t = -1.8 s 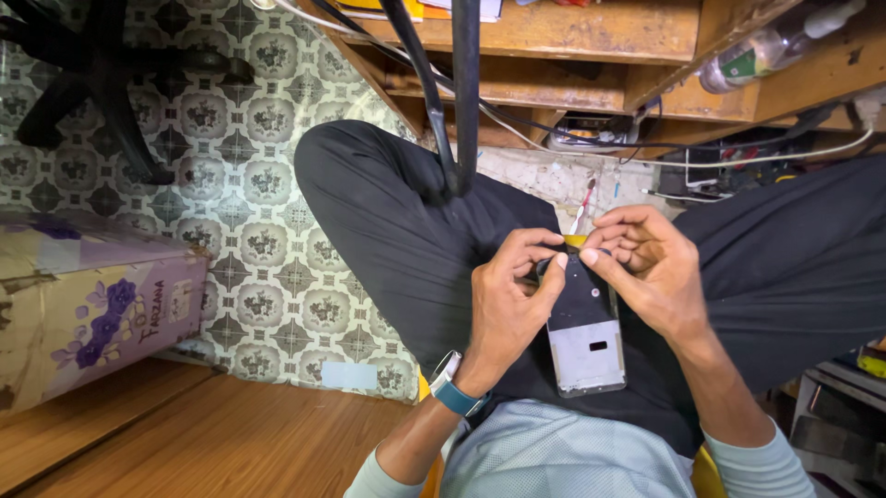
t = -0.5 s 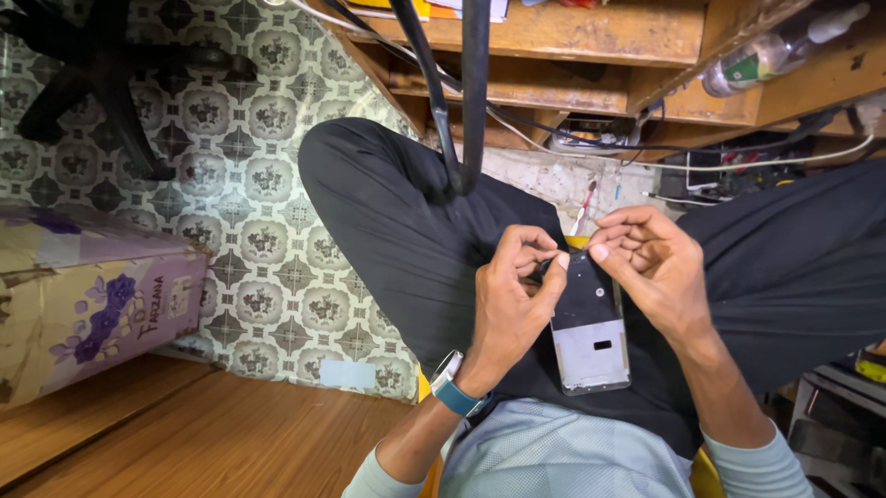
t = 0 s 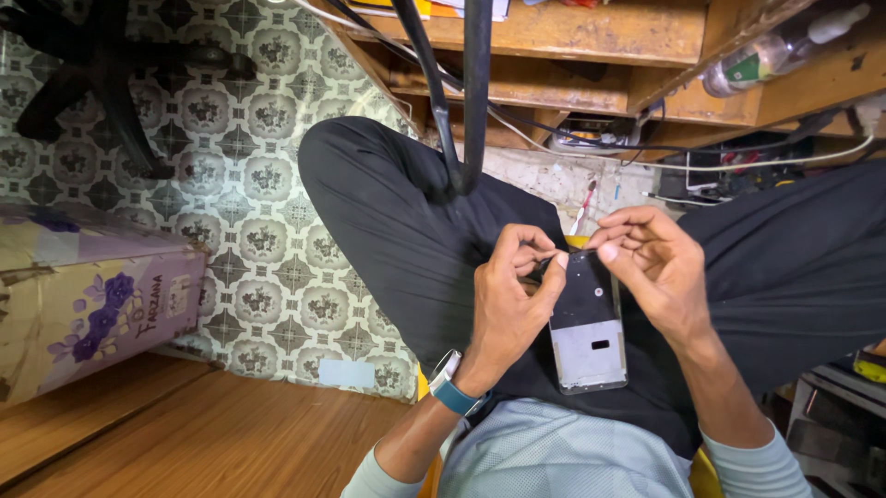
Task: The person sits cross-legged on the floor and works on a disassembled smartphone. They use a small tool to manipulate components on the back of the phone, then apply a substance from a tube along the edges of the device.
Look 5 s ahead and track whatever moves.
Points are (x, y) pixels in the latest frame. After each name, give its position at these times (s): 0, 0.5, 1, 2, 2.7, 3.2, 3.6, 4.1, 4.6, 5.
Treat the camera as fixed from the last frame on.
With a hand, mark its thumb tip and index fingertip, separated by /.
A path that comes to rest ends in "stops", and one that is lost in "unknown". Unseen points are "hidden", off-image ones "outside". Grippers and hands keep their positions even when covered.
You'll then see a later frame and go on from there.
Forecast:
left hand: (563, 257)/(545, 246) (563, 258)/(545, 247) (555, 254)/(552, 237) (566, 256)/(566, 247) (567, 258)/(566, 247) (565, 260)/(565, 247) (564, 256)/(563, 245) (570, 262)/(569, 249) (561, 258)/(563, 247) (562, 259)/(554, 239)
right hand: (601, 253)/(605, 224) (593, 257)/(604, 226) (596, 253)/(607, 224) (605, 248)/(608, 226) (598, 254)/(607, 227) (593, 257)/(605, 222) (613, 249)/(610, 229) (601, 256)/(609, 228) (596, 264)/(603, 248) (595, 263)/(593, 247)

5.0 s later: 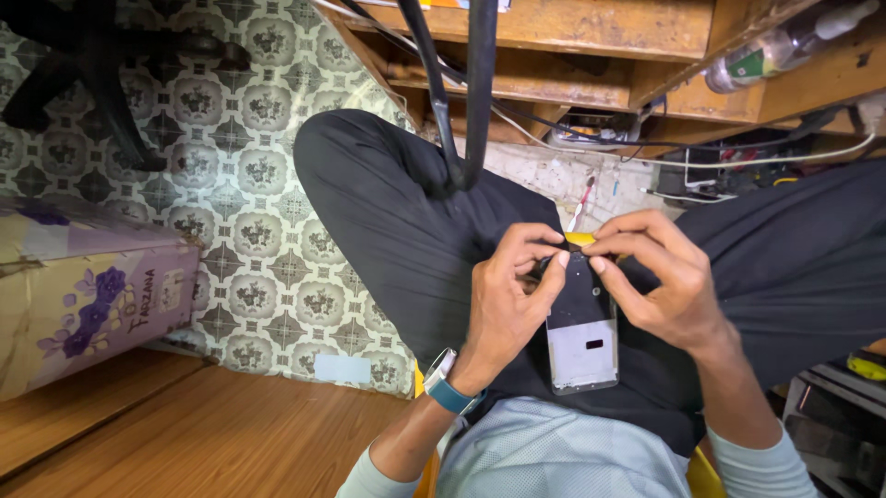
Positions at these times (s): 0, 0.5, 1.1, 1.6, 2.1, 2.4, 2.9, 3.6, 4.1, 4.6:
disassembled smartphone frame: (580, 321) (583, 328) (582, 330) (587, 331) stops
left hand: (564, 257)/(556, 236) (553, 262)/(560, 242) (569, 272)/(570, 259) (569, 270)/(567, 256) (561, 266)/(569, 256) (563, 273)/(568, 258) (563, 271)/(567, 258) (570, 276)/(572, 263) (562, 272)/(556, 248) (571, 270)/(564, 264)
right hand: (597, 261)/(596, 245) (597, 273)/(597, 253) (596, 267)/(595, 251) (596, 264)/(627, 227) (600, 263)/(634, 228) (600, 262)/(630, 229) (606, 271)/(625, 238) (595, 272)/(623, 217) (602, 267)/(630, 214) (597, 272)/(625, 219)

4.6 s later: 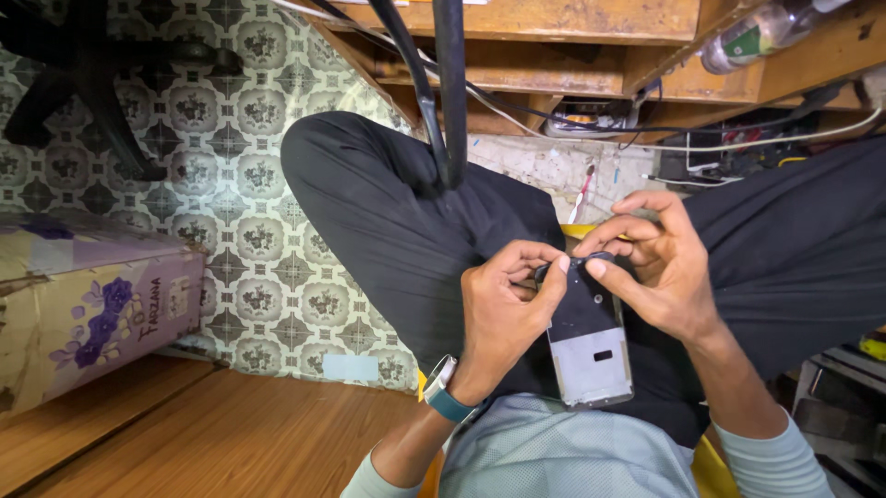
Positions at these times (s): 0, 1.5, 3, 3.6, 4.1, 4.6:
disassembled smartphone frame: (586, 331) (590, 330) (599, 322) (604, 322) (603, 315) (592, 279)
left hand: (565, 262)/(558, 256) (563, 261)/(560, 254) (556, 254)/(564, 241) (565, 266)/(567, 242) (562, 264)/(544, 228) (538, 246)/(529, 214)
right hand: (593, 262)/(620, 207) (608, 257)/(627, 199) (599, 249)/(615, 193) (596, 244)/(620, 185) (609, 229)/(623, 181) (593, 250)/(596, 207)

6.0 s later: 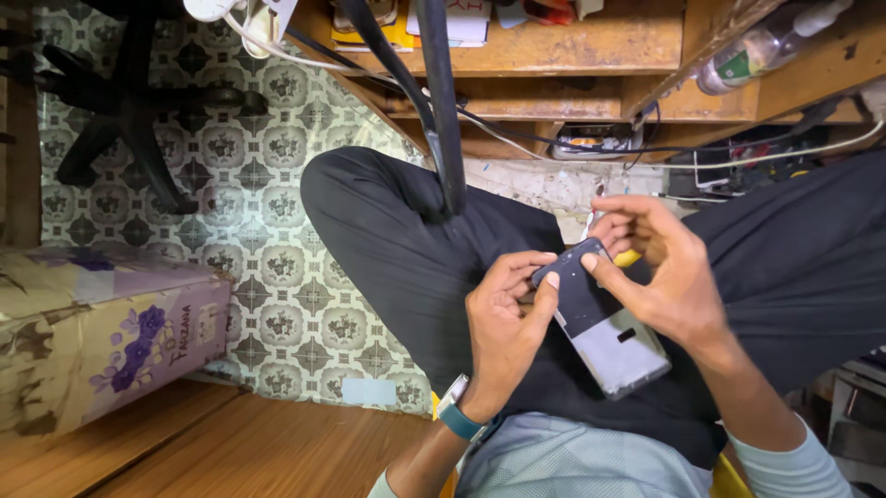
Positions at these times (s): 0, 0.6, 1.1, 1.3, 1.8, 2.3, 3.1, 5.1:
disassembled smartphone frame: (599, 317) (599, 317) (602, 316) (603, 315) (601, 315) (589, 296) (586, 298) (621, 291)
left hand: (555, 281)/(550, 258) (563, 287)/(558, 262) (561, 282)/(548, 244) (561, 281)/(556, 247) (556, 282)/(542, 246) (567, 296)/(536, 268) (581, 312)/(554, 310) (571, 271)/(570, 248)
right hand: (588, 264)/(596, 205) (586, 272)/(598, 208) (582, 259)/(593, 204) (578, 257)/(591, 202) (579, 253)/(586, 203) (599, 270)/(603, 222) (601, 275)/(596, 288) outside

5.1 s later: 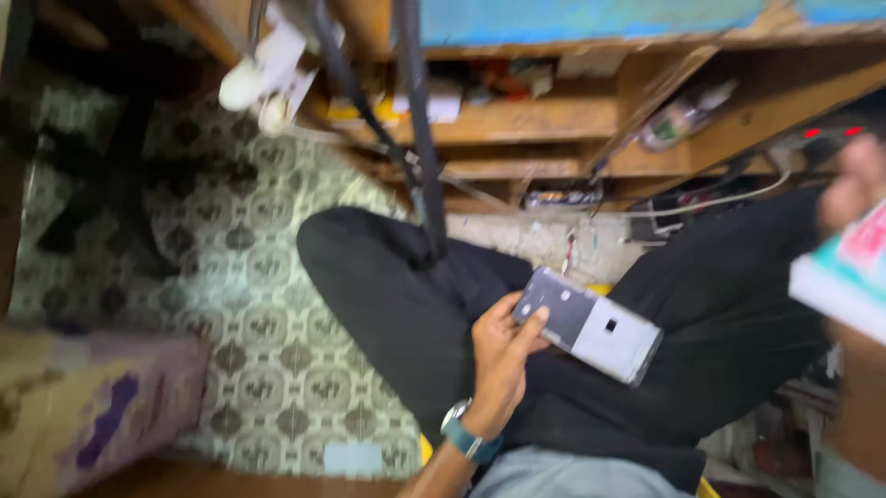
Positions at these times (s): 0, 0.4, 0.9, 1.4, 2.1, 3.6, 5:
disassembled smartphone frame: (587, 325) (578, 323) (577, 324) (577, 326) (576, 327) (577, 328) (569, 308)
teal and white glue tube: (850, 266) (676, 340) (624, 320) (617, 320) (613, 322) (614, 321) (684, 268)
left hand: (542, 310)/(540, 290) (543, 311)/(546, 290) (545, 312)/(543, 287) (542, 319)/(523, 295) (542, 320)/(512, 290) (541, 320)/(512, 294) (464, 296)/(524, 268)
right hand: (812, 188)/(877, 146) (662, 338)/(630, 299) (588, 313)/(592, 283) (583, 315)/(588, 286) (581, 314)/(584, 287) (583, 311)/(585, 286) (664, 257)/(668, 219)

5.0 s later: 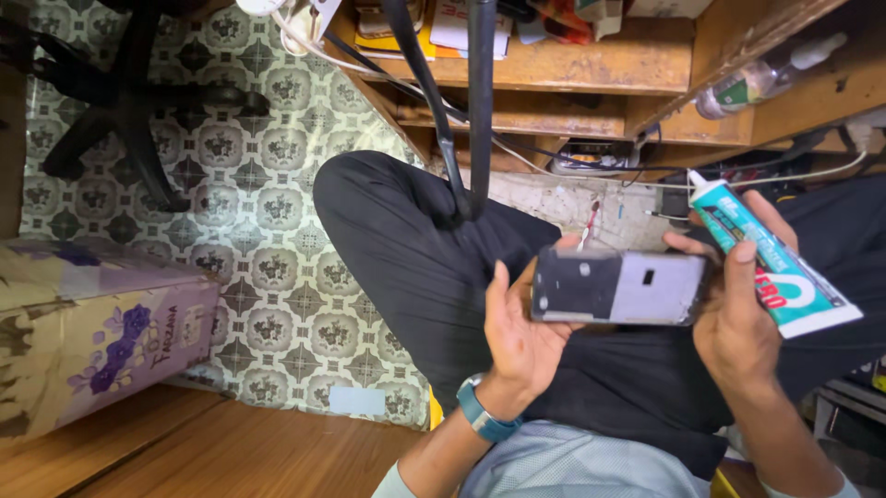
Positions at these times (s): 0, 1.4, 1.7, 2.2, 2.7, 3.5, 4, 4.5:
disassembled smartphone frame: (619, 288) (577, 263) (577, 264) (577, 263) (577, 263) (554, 249) stops
teal and white glue tube: (764, 257) (599, 311) (597, 306) (594, 304) (594, 305) (580, 317) (566, 316) (564, 316)
left hand: (502, 264)/(570, 239) (486, 236)/(575, 225) (488, 236)/(578, 228) (490, 236)/(576, 228) (491, 236)/(576, 228) (477, 241)/(547, 203) (486, 246)/(546, 213) (482, 245)/(543, 205)
right hand: (744, 243)/(751, 199) (566, 299)/(576, 276) (563, 295)/(573, 277) (559, 292)/(569, 272) (558, 291)/(570, 271) (554, 312)/(563, 287) (541, 306)/(552, 284) (540, 305)/(550, 286)

